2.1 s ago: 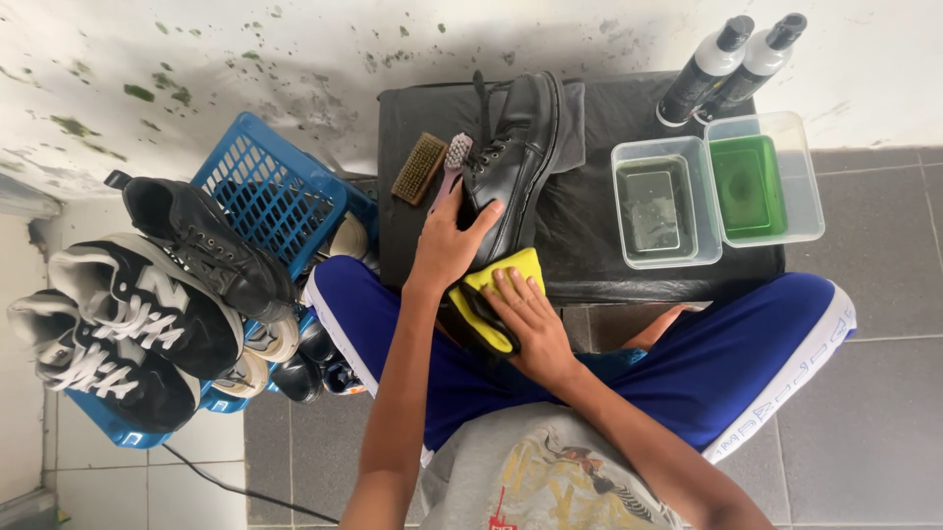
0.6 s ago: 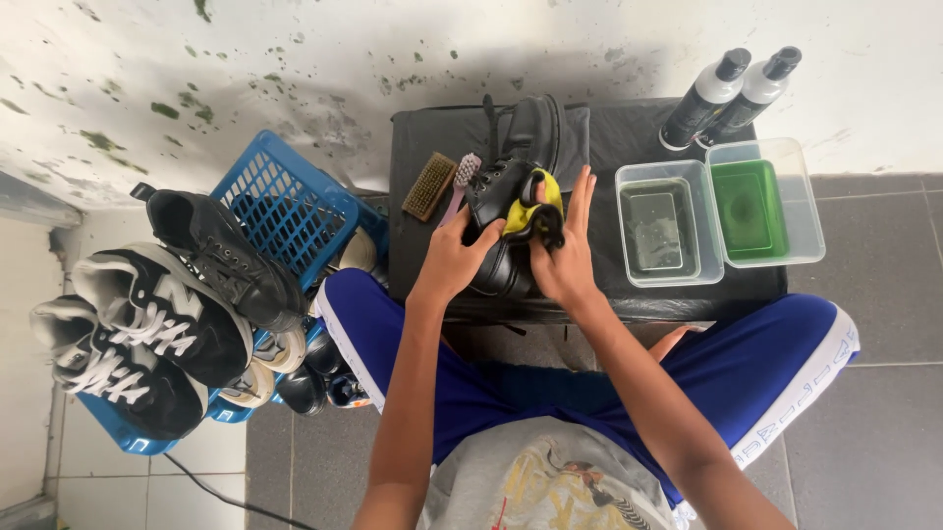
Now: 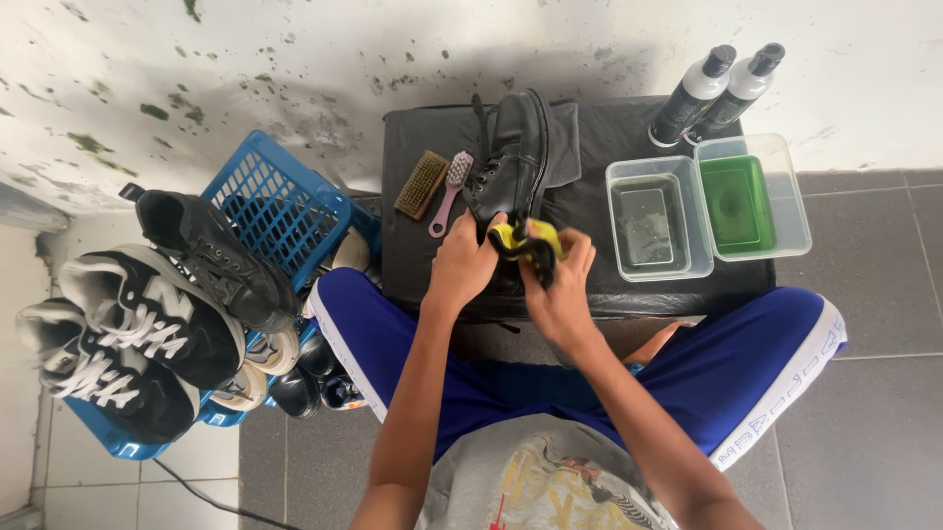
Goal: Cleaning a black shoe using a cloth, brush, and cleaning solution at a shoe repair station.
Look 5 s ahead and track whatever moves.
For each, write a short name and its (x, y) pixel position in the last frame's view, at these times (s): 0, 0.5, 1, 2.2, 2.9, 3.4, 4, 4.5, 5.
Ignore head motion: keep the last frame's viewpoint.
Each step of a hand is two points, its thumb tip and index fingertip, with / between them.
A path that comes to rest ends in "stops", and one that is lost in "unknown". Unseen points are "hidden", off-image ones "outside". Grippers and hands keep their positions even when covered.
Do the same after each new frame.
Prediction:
black leather lace-up shoe: (510, 180) (510, 191) (515, 193) (507, 195) stops
yellow and black cloth: (526, 244) (536, 189) (568, 114) (524, 135) (526, 130) (521, 134) (521, 129) (521, 135) (509, 146)
left hand: (506, 216)/(478, 203) (507, 220)/(473, 196) (503, 264)/(463, 199) (517, 251)/(472, 205) stops
right hand: (522, 258)/(526, 224) (537, 204)/(545, 161) (565, 119)/(579, 111) (532, 161)/(518, 124) (531, 151)/(529, 131) (527, 153)/(528, 132) (533, 144)/(520, 134) (538, 153)/(522, 131) (530, 163)/(517, 141)

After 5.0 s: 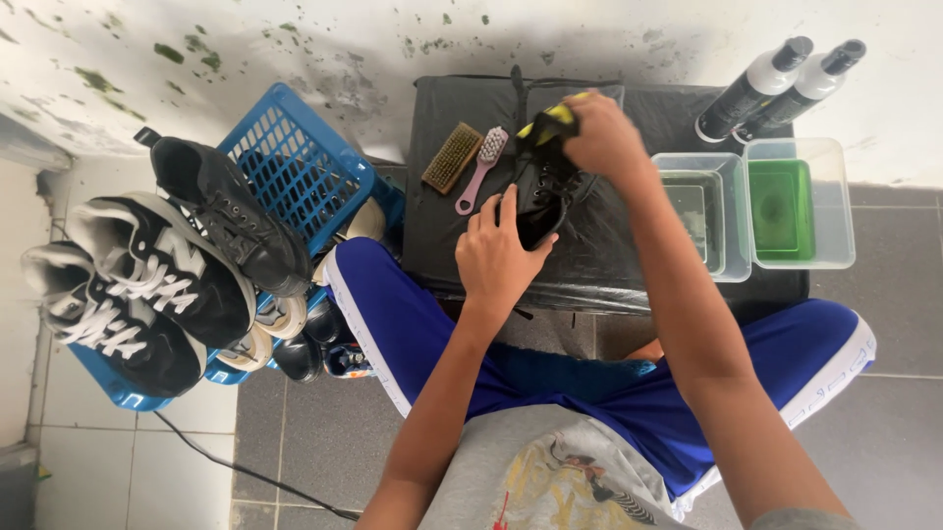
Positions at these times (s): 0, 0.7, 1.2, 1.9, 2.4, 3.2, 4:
black leather lace-up shoe: (547, 184) (546, 188) (555, 195) (583, 212) (548, 167) (554, 183) (545, 155)
yellow and black cloth: (553, 125) (666, 208) (598, 264) (624, 291) (617, 295) (581, 62) (537, 175)
left hand: (551, 240)/(511, 188) (500, 242)/(481, 227) (514, 224)/(498, 210) (562, 239)/(547, 220) (534, 202)/(507, 183) (542, 227)/(522, 205) (533, 223)/(518, 200)
right hand: (574, 146)/(562, 121) (659, 182)/(672, 176) (597, 247)/(594, 244) (628, 271)/(605, 266) (621, 280)/(635, 278) (585, 77)/(587, 52) (548, 211)/(543, 152)

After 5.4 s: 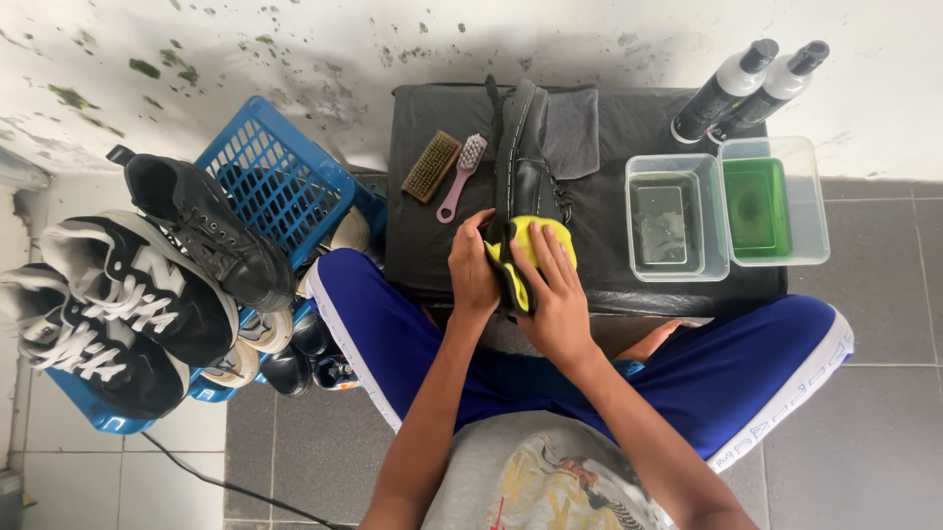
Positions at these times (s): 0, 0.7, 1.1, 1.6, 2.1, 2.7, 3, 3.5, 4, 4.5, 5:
black leather lace-up shoe: (526, 184) (527, 169) (528, 170) (527, 160) (538, 176) (534, 174) stops
yellow and black cloth: (530, 256) (527, 221) (527, 226) (525, 206) (542, 286) (520, 252) (539, 181) (543, 276) (535, 293) (527, 291) (538, 276)
left hand: (482, 227)/(493, 211) (475, 224)/(498, 240) (476, 222)/(498, 236) (463, 221)/(502, 218) (511, 219)/(498, 210) (514, 205)/(497, 194) (509, 206)/(497, 199) stops
right hand: (528, 294)/(510, 243) (518, 255)/(513, 199) (517, 264)/(514, 203) (518, 242)/(513, 181) (523, 309)/(514, 265) (534, 272)/(530, 216) (546, 202)/(556, 149) (532, 301)/(528, 261) (526, 307)/(519, 289) (528, 293)/(508, 280) (538, 283)/(529, 257)

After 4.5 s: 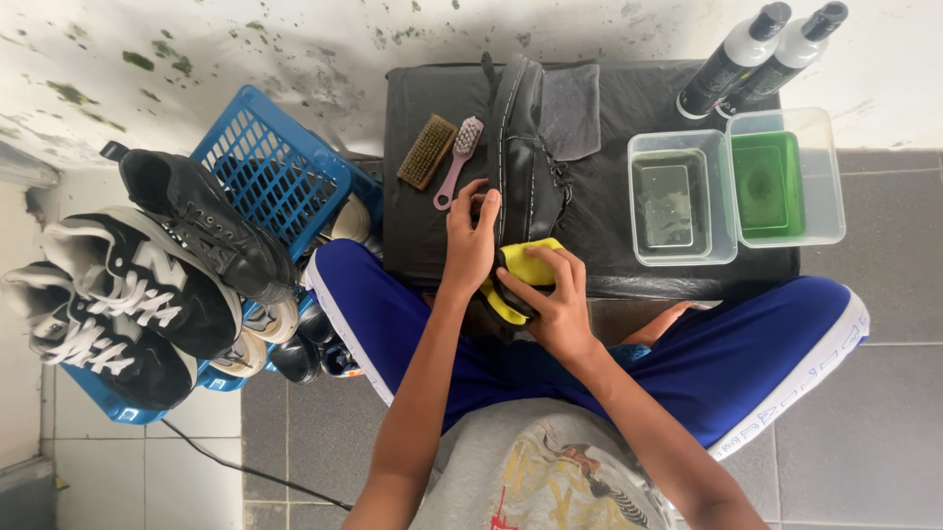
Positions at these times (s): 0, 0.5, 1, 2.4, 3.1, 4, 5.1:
yellow and black cloth: (520, 280) (531, 265) (531, 182) (518, 104) (504, 130) (538, 66) (532, 55)
left hand: (494, 192)/(486, 183) (493, 193)/(485, 183) (488, 196)/(484, 186) (514, 207)/(484, 182) stops
right hand: (521, 282)/(500, 269) (532, 271)/(521, 246) (546, 205)/(527, 166) (528, 108)/(520, 87) (504, 133)/(498, 113) (534, 76)/(535, 91) (534, 69)/(532, 77)

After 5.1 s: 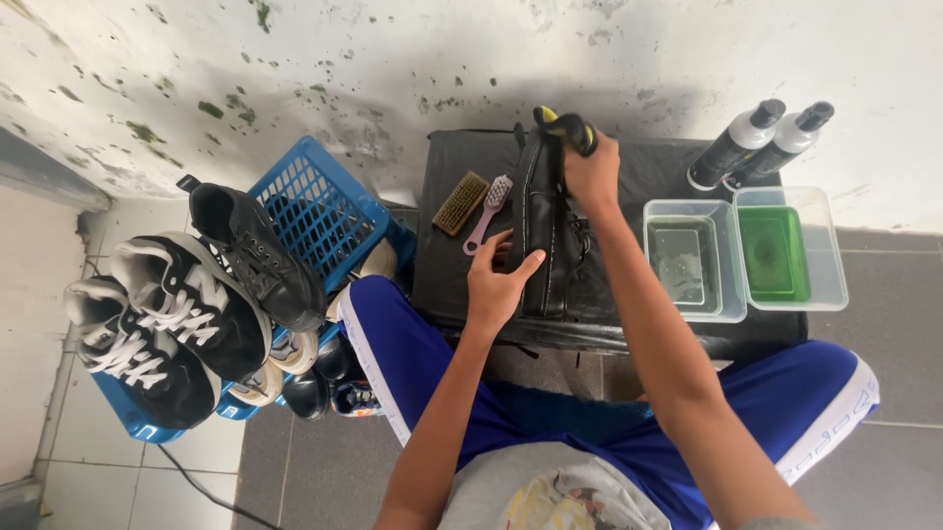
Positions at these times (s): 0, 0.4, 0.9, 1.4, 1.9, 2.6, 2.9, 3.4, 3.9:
black leather lace-up shoe: (548, 218) (548, 228) (555, 216) (536, 217) (515, 216) (515, 217) (524, 218) stops
yellow and black cloth: (566, 130) (537, 203) (559, 312) (624, 322) (578, 146) (535, 148) (534, 166) (550, 181) (548, 187)
left hand: (545, 253)/(515, 232) (522, 236)/(516, 233) (522, 239)/(518, 230) (516, 233)/(497, 218) (483, 234)/(473, 227) (476, 231)/(471, 220) (485, 232)/(476, 220) stops
right hand: (567, 141)/(565, 147) (562, 225)/(539, 192) (545, 328)/(534, 300) (615, 315)/(622, 292) (578, 140)/(578, 142) (549, 160)/(533, 138) (549, 178)/(529, 158) (579, 200)/(559, 174) (556, 196)/(542, 174)

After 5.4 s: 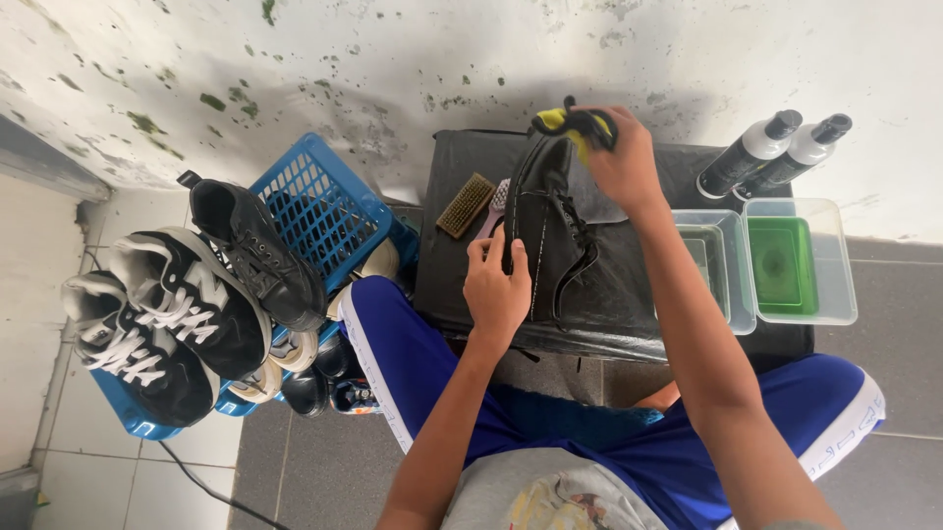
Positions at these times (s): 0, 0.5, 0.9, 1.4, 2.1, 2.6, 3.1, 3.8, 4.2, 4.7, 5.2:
black leather lace-up shoe: (548, 228) (541, 234) (538, 221) (546, 225) (527, 215) (551, 209) (554, 236) (548, 241) (537, 234) stops
yellow and black cloth: (575, 127) (521, 201) (533, 274) (544, 314) (600, 345) (621, 345) (653, 268) (582, 174) (559, 283) (575, 275) (600, 261)
left hand: (515, 246)/(501, 226) (507, 243)/(500, 228) (474, 253)/(481, 224) (485, 256)/(501, 230) (524, 256)/(505, 209) (506, 235)/(504, 212) (510, 252)/(510, 232) (512, 253)/(517, 224) (492, 250)/(500, 224) stops
right hand: (586, 134)/(573, 109) (531, 219)/(506, 199) (533, 299)/(504, 282) (568, 346)/(528, 317) (603, 324)/(588, 326) (627, 323)/(613, 329) (636, 264)/(646, 248) (596, 205)/(595, 166) (576, 312)/(552, 282) (577, 270)/(627, 235) (615, 272)/(610, 248)

